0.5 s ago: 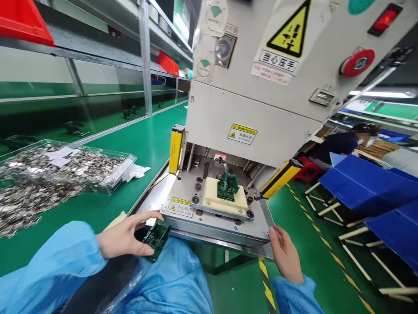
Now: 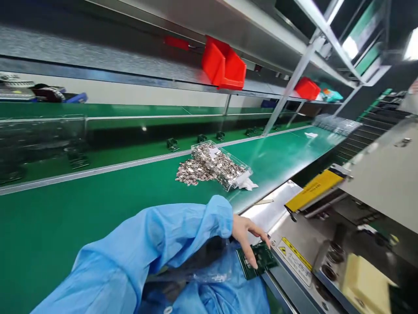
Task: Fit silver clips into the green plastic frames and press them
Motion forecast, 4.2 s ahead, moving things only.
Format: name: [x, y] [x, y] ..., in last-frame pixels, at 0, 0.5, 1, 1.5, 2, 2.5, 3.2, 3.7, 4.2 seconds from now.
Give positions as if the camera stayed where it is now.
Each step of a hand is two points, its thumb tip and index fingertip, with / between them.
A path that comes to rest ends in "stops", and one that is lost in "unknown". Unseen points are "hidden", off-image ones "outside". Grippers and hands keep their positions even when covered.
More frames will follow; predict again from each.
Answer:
green plastic frame: [257, 259] [157, 152] [165, 146] stops
green plastic frame: [77, 160] [77, 160] [77, 160] [88, 155] [141, 188] [154, 202] [182, 232] [183, 236] [183, 242]
small silver clip: hidden hidden hidden [199, 170] [190, 198] [192, 223] [188, 231] [188, 232] [190, 236]
left hand: [259, 271]/[270, 251] [163, 155]/[154, 147] [157, 148]/[145, 138] [101, 149]/[85, 146] [144, 183]/[140, 177] [154, 210]/[157, 183] [186, 238]/[182, 217] [179, 231]/[182, 220] [184, 238]/[184, 224]

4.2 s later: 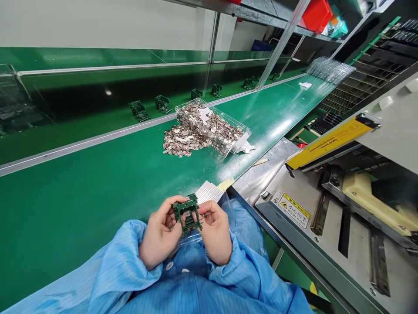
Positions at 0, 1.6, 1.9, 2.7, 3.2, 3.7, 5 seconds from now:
green plastic frame: [187, 215] [217, 188] [208, 175] [204, 188] [212, 199] outside outside
small silver clip: [195, 215] [217, 188] [209, 178] hidden hidden hidden hidden
left hand: [189, 217]/[186, 202] [218, 188]/[212, 178] [211, 179]/[202, 169] [201, 193]/[201, 182] [209, 204]/[210, 190] outside unknown
right hand: [189, 212]/[198, 214] [209, 207]/[204, 214] [204, 216]/[209, 222] [204, 190]/[203, 192] [216, 214]/[227, 183] outside outside

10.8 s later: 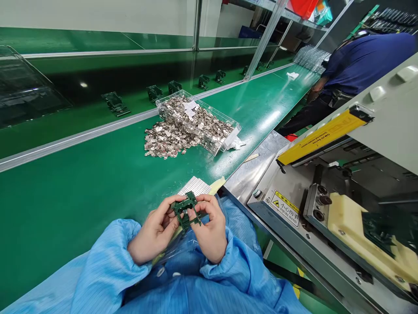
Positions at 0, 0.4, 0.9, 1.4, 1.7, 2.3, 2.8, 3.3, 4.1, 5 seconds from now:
green plastic frame: [186, 210] [188, 212] [189, 213] [187, 212] [187, 214] [193, 225] [201, 188] [204, 199] [195, 193] [200, 199]
small silver clip: hidden hidden hidden hidden hidden [193, 227] [202, 192] [204, 202] [197, 198] hidden
left hand: [181, 216]/[185, 200] [183, 217]/[188, 200] [183, 220]/[188, 203] [185, 216]/[187, 202] [185, 218]/[187, 204] [189, 230]/[193, 215] [202, 194]/[200, 179] [207, 204]/[202, 189] [200, 201]/[193, 184] [199, 205]/[198, 189]
right hand: [192, 211]/[193, 214] [192, 213]/[194, 218] [194, 212]/[195, 218] [192, 213]/[193, 214] [190, 212]/[195, 213] [194, 228]/[204, 227] [209, 208]/[207, 208] [205, 211]/[198, 219] [206, 218]/[200, 219] [200, 199]/[204, 203]

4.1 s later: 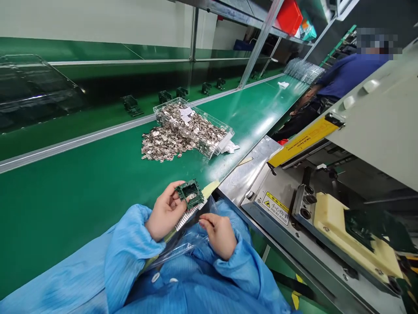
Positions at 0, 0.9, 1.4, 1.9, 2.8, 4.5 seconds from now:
green plastic frame: [364, 227] [364, 227] [364, 227] [364, 227] [242, 216] [91, 119]
green plastic frame: [189, 194] [194, 199] [204, 212] [289, 260] [376, 229] hidden
left hand: [194, 200]/[187, 185] [192, 204]/[192, 189] [198, 216]/[201, 201] [267, 253]/[278, 220] [256, 231]/[259, 205] [95, 120]/[75, 109]
right hand: [200, 219]/[195, 220] [194, 199]/[198, 202] [201, 210]/[208, 196] [306, 303]/[307, 244] [371, 240]/[387, 220] unknown

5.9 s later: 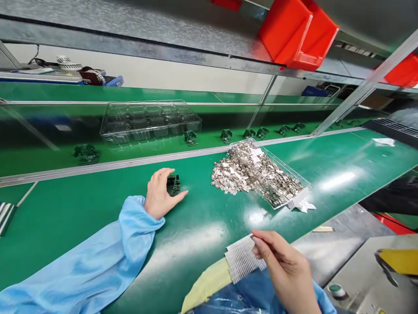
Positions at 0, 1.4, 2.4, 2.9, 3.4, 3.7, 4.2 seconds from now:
green plastic frame: [172, 184] [239, 269] [249, 285] [253, 301] [290, 259] [275, 255] [284, 253]
small silver clip: [252, 235] [242, 272] [252, 287] [245, 304] [274, 252] [263, 255] [269, 250]
left hand: [182, 190]/[173, 173] [230, 272]/[233, 250] [237, 279]/[238, 260] [232, 292]/[239, 271] [282, 259]/[267, 237] [276, 263]/[263, 239] [278, 255]/[264, 233]
right hand: [257, 242]/[252, 237] [239, 268]/[238, 275] [248, 283]/[254, 289] [249, 296]/[254, 304] [260, 269]/[253, 278] [262, 274]/[249, 281] [243, 271]/[242, 287]

